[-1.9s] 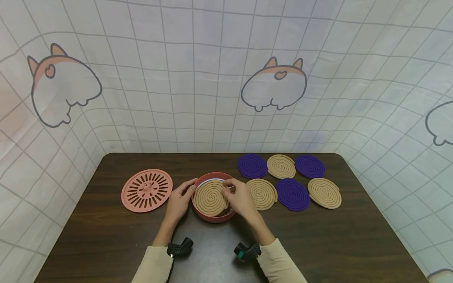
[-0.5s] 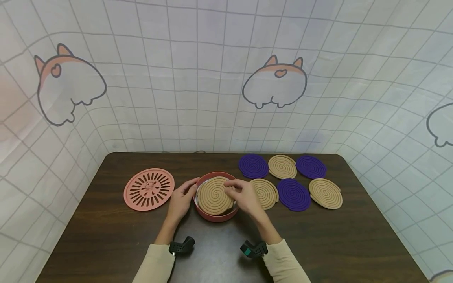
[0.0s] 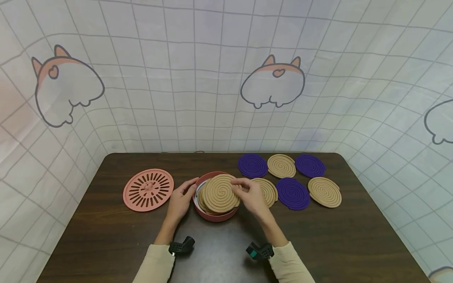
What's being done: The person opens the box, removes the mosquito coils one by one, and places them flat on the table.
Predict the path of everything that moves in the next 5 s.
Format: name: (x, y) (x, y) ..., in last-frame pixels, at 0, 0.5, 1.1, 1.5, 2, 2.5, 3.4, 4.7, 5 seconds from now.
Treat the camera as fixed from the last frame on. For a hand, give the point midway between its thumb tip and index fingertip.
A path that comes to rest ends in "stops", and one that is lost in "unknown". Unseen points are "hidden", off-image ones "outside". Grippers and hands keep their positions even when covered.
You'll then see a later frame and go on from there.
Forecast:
tan spiral mosquito coil: (222, 193) (235, 194) (250, 201) (257, 206) (263, 214) (265, 223) (267, 228) stops
right hand: (231, 183) (244, 184) (258, 191) (265, 196) (270, 203) (271, 210) (273, 213) (263, 199) (257, 195)

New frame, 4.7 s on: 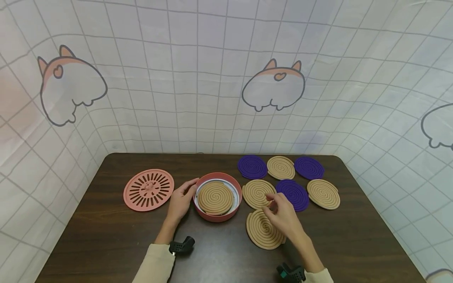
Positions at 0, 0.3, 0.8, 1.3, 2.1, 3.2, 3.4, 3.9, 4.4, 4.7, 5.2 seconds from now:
right hand: (262, 200) (256, 195) (246, 188) (233, 183) (222, 182) (218, 185) (219, 185) (220, 185) (220, 187) stops

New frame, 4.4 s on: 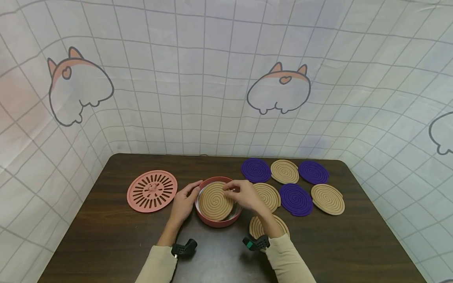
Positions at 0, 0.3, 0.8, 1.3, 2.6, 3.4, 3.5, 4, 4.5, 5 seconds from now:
tan spiral mosquito coil: (216, 201) (216, 201) (217, 201) (221, 197) (250, 194) (274, 203) (276, 203) (287, 210) (299, 218) (307, 225)
right hand: (224, 190) (223, 192) (224, 193) (230, 189) (258, 189) (282, 197) (284, 198) (295, 205) (307, 211) (315, 219)

